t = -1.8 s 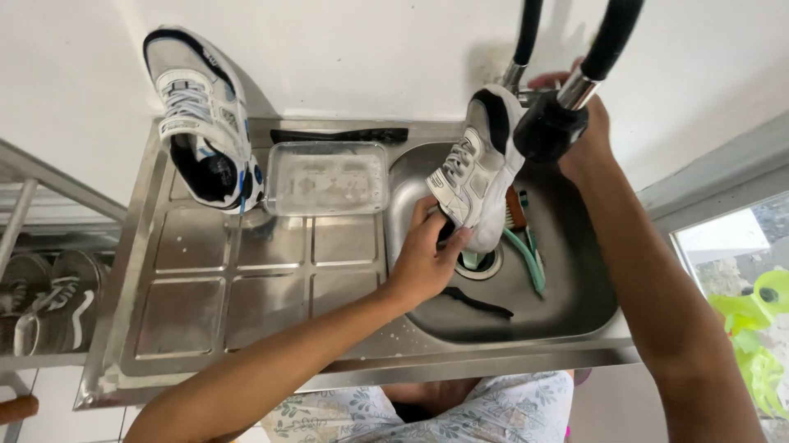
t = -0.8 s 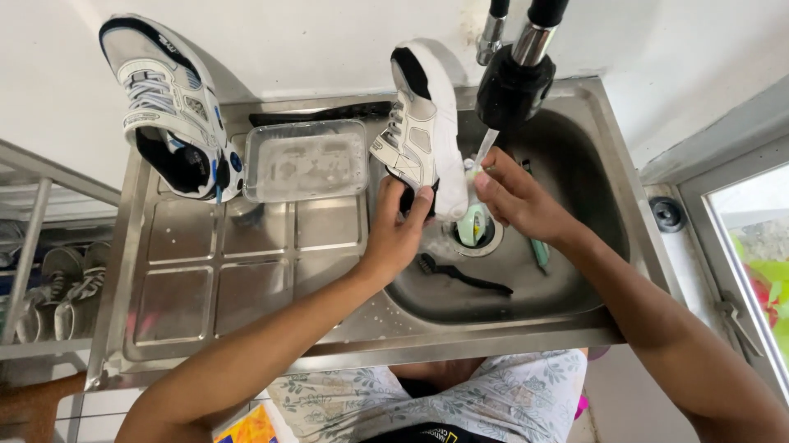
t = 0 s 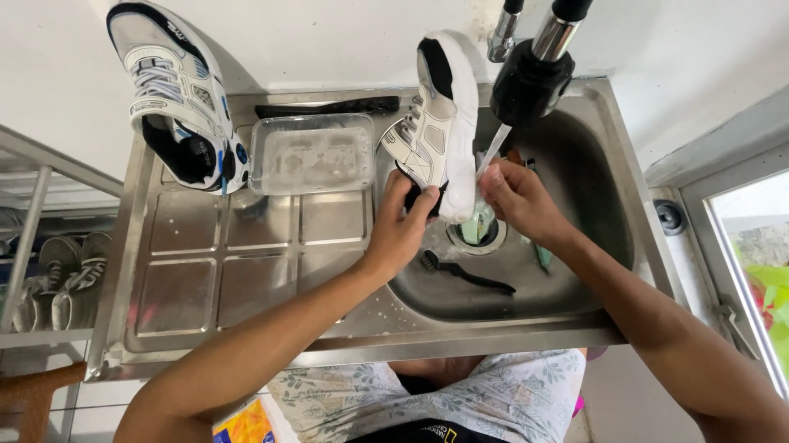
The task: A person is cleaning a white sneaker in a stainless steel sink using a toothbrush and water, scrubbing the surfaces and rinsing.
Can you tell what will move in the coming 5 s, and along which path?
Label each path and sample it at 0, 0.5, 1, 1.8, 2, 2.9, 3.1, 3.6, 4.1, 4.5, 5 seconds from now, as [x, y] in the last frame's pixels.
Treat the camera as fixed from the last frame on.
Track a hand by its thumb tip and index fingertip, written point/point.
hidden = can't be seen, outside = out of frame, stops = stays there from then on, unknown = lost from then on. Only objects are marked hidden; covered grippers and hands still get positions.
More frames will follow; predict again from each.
white sneaker with black trim: [436, 129] [460, 170] [467, 168] [441, 187] [438, 207] [436, 221] [431, 223] [433, 225] [421, 226] [420, 234] [415, 230]
white and green toothbrush: [480, 177] [513, 196] [515, 232] hidden hidden [499, 137] [462, 123] [357, 133] [468, 213] [442, 248] [456, 219]
chrome faucet lever: hidden hidden hidden [524, 51] [547, 35] [538, 33] stops
left hand: [430, 188]/[431, 175] [446, 209]/[442, 214] [462, 207]/[451, 225] [428, 186]/[431, 187] [427, 189]/[429, 180] [419, 188]/[431, 217] [410, 182]/[425, 205] [416, 187]/[436, 194] [414, 192]/[404, 218] [419, 196]/[400, 231] [402, 183]/[393, 227]
right hand: [496, 166]/[485, 198] [498, 163]/[487, 147] [505, 152]/[477, 152] [520, 105]/[522, 113] [517, 81]/[517, 74] [510, 159]/[506, 140] [487, 143]/[470, 120] [388, 128]/[385, 129] [474, 167]/[491, 182] [456, 202]/[461, 212] [474, 180]/[492, 189]

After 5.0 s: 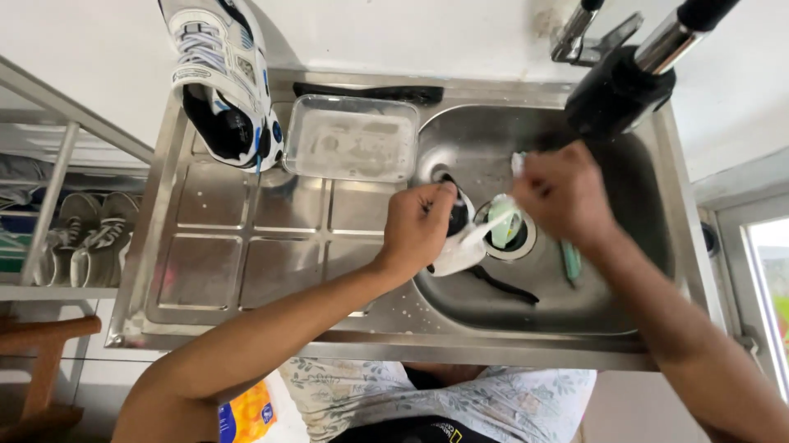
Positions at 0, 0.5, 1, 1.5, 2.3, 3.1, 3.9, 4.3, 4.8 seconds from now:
white sneaker with black trim: [454, 234] [488, 224] [461, 240] [450, 227] [442, 224] stops
white and green toothbrush: [491, 224] [525, 193] [508, 225] [489, 235] [486, 238] [501, 210] [480, 222] [502, 199] [498, 206]
left hand: [445, 184]/[432, 228] [488, 194]/[471, 226] [454, 297]/[449, 241] [456, 288]/[447, 228] [445, 286]/[437, 221] [441, 258]/[430, 206] [439, 260]/[429, 207] [427, 238]/[419, 200] [428, 241]/[422, 202]
right hand: [515, 185]/[533, 197] [551, 164]/[565, 175] [527, 191]/[541, 196] [506, 198]/[519, 206] [491, 202]/[511, 210] [531, 172]/[540, 185] [513, 183]/[524, 197] [535, 160]/[540, 179] [531, 161]/[533, 176]

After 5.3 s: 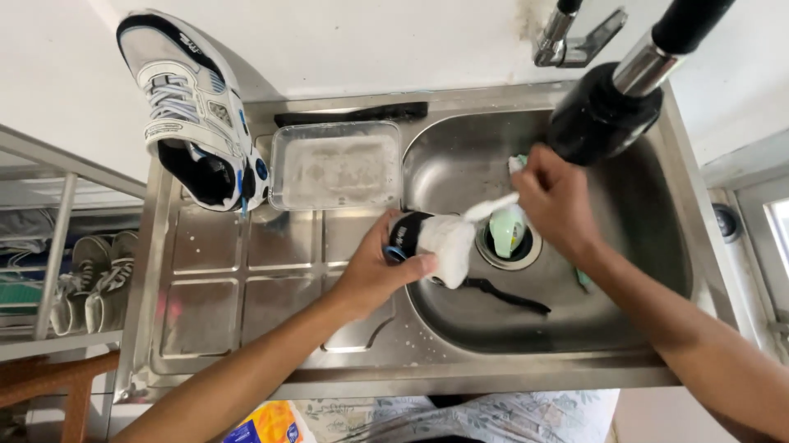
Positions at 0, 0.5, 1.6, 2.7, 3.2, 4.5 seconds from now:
white sneaker with black trim: [434, 244] [439, 247] [439, 247] [445, 266] [449, 258] [449, 258]
white and green toothbrush: [502, 203] [475, 222] [484, 228] [473, 284] [477, 273] [484, 266]
left hand: [430, 266]/[416, 227] [438, 270]/[420, 237] [432, 264]/[418, 234] [439, 267]/[425, 275] [433, 271]/[415, 285] [434, 267]/[420, 286]
right hand: [520, 174]/[525, 188] [500, 195]/[506, 211] [495, 198]/[500, 210] [476, 239]/[493, 247] [483, 232]/[497, 242] [496, 229]/[513, 231]

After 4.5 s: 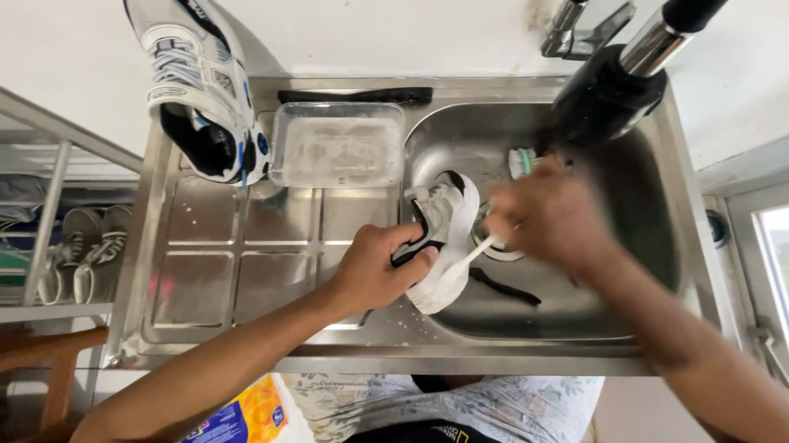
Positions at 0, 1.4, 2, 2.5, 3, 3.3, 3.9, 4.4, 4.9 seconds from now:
white sneaker with black trim: [443, 240] [479, 165] [466, 177] [465, 176] [462, 172] [463, 172] [473, 172] [471, 179] [456, 178]
white and green toothbrush: [476, 251] [511, 219] [501, 223] [546, 230] [530, 234] [551, 220] [525, 238] [526, 247] [538, 237]
left hand: [428, 248]/[413, 266] [463, 256]/[446, 247] [517, 225]/[441, 185] [492, 216]/[488, 199] [504, 207]/[449, 176] [507, 209]/[452, 180] [499, 213]/[449, 190] [501, 204]/[460, 188] [474, 190]/[473, 209]
right hand: [489, 215]/[506, 218] [503, 205]/[493, 220] [496, 172]/[504, 217] [566, 188]/[585, 209] [548, 197]/[562, 209] [582, 172]/[598, 194] [539, 196]/[560, 217] [539, 208]/[557, 216] [581, 178]/[575, 204]

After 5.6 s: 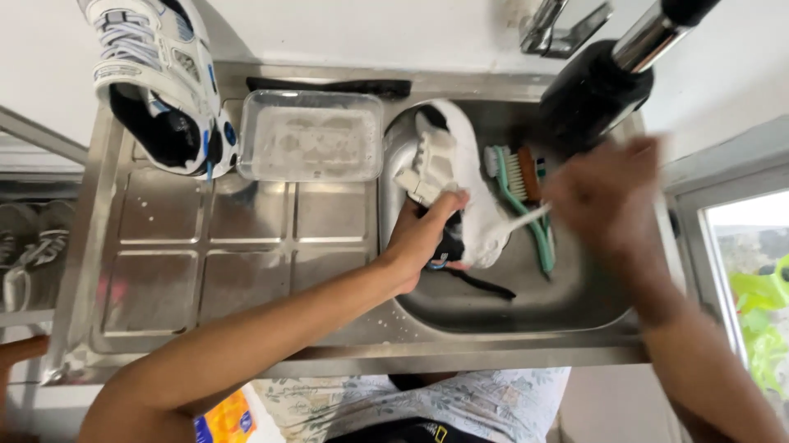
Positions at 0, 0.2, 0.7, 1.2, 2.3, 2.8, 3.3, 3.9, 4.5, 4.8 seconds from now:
white sneaker with black trim: [446, 180] [441, 178] [447, 181] [461, 194] [450, 190] [446, 188] [447, 190] [440, 192] [464, 173] [477, 176]
white and green toothbrush: [526, 218] [499, 247] [517, 234] [542, 214] [541, 224] [534, 226] [548, 216] [518, 226] [550, 207] [542, 212]
left hand: [462, 197]/[459, 194] [465, 193]/[455, 187] [461, 185]/[439, 190] [475, 190]/[470, 209] [452, 180]/[474, 196] [452, 182]/[470, 194] [455, 184]/[478, 197] [453, 190]/[466, 199] [485, 197]/[458, 189] [494, 211]/[465, 191]
right hand: [569, 175]/[577, 208] [523, 198]/[540, 211] [552, 184]/[563, 207] [584, 166]/[599, 202] [597, 186]/[589, 217] [587, 193]/[588, 221] [601, 182]/[595, 213] [586, 176]/[579, 204] [571, 173]/[588, 200] [574, 168]/[591, 200]

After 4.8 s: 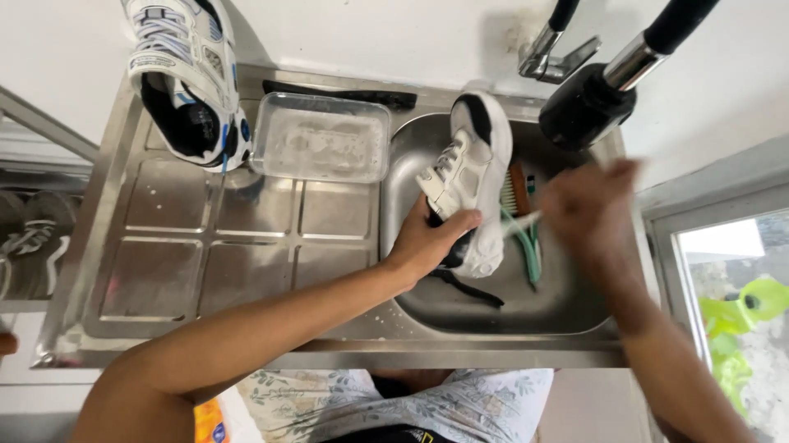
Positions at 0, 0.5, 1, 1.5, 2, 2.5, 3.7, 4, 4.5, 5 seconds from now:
white sneaker with black trim: [470, 182] [465, 171] [454, 157] [446, 156] [461, 182] [476, 196] [465, 193] [474, 197] [464, 191] [470, 213]
white and green toothbrush: [528, 220] [586, 152] [547, 163] [502, 176] [511, 193] [528, 179] [510, 238] [520, 217] [515, 218] [544, 172]
chrome faucet lever: [579, 55] [579, 55] [563, 70] hidden hidden hidden hidden hidden hidden hidden
left hand: [485, 214]/[457, 197] [485, 205]/[458, 185] [485, 198]/[450, 167] [485, 166]/[434, 169] [468, 168]/[467, 205] [445, 160]/[488, 220] [418, 170]/[458, 237] [451, 195]/[450, 255] [456, 197]/[437, 189] [468, 201]/[435, 199]
right hand: [557, 181]/[572, 210] [596, 136]/[580, 152] [617, 74]/[569, 108] [513, 178]/[503, 197] [505, 200]/[493, 188] [511, 175]/[494, 171] [504, 174]/[483, 160] [520, 169]/[498, 166] [501, 187]/[492, 170] [536, 141]/[520, 165]

